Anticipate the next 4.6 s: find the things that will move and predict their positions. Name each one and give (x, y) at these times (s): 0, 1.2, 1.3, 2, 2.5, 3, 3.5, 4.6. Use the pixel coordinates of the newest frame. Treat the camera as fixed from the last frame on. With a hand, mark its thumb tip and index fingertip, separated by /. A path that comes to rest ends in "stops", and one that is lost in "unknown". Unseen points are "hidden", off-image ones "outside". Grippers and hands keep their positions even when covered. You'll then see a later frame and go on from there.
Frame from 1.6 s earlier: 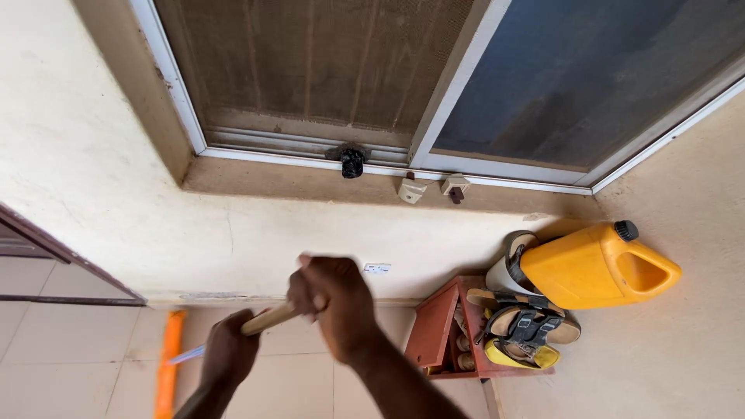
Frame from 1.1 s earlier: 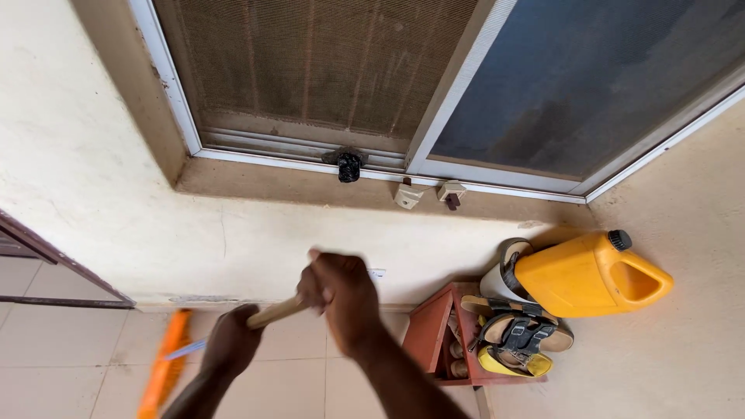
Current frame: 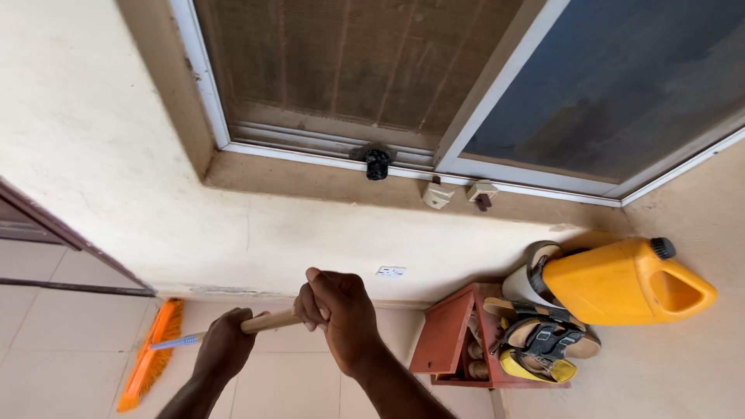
orange broom with wooden handle: (198, 338) (325, 345) (342, 339) (274, 297) (298, 273) (373, 250) (360, 240) (227, 286)
left hand: (263, 311)/(249, 332) (370, 309)/(363, 326) (387, 297)/(377, 315) (323, 269)/(309, 293) (324, 266)/(315, 284) (377, 242)/(367, 262) (343, 254)/(339, 263) (263, 295)/(254, 314)
right hand: (313, 266)/(332, 307) (483, 248)/(491, 299) (514, 219)/(518, 274) (377, 186)/(395, 229) (399, 200)/(424, 228) (483, 126)/(500, 166) (423, 151)/(440, 189) (313, 243)/(341, 268)

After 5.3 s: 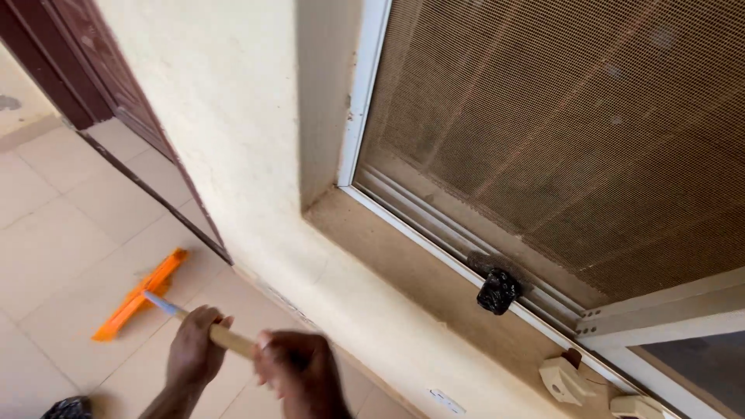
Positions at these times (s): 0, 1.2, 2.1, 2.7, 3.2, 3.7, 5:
orange broom with wooden handle: (177, 312) (101, 362) (136, 374) outside outside hidden (396, 336)
left hand: (226, 323)/(215, 323) (188, 348)/(196, 333) (245, 337)/(234, 344) (380, 345)/(371, 341) (449, 354)/(435, 347) (413, 334)/(404, 331) (385, 337)/(373, 337)
right hand: (266, 334)/(266, 378) (199, 345)/(229, 402) (281, 296)/(284, 378) (420, 369)/outside outside outside outside

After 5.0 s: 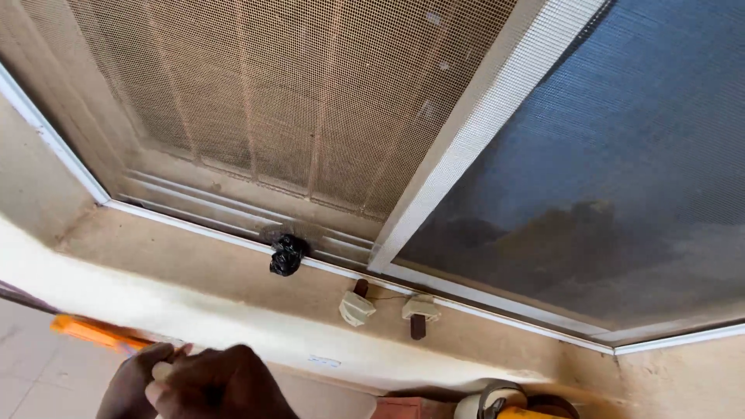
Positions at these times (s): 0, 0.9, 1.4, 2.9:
orange broom with wooden handle: (130, 347) (81, 356) outside outside
left hand: (192, 352)/(182, 357) (139, 362)/(112, 380) (54, 377)/(30, 396) outside

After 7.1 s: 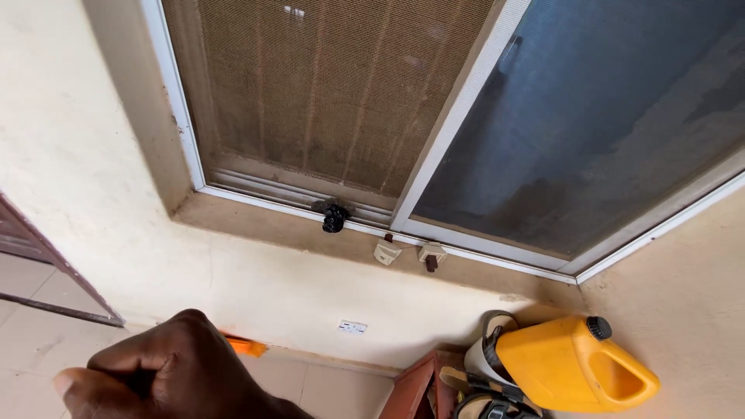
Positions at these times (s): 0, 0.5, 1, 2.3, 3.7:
orange broom with wooden handle: (241, 345) (139, 317) (59, 303) (95, 322) (157, 337)
right hand: (73, 378)/outside outside outside (79, 361)/(33, 405) (257, 372)/(235, 398)

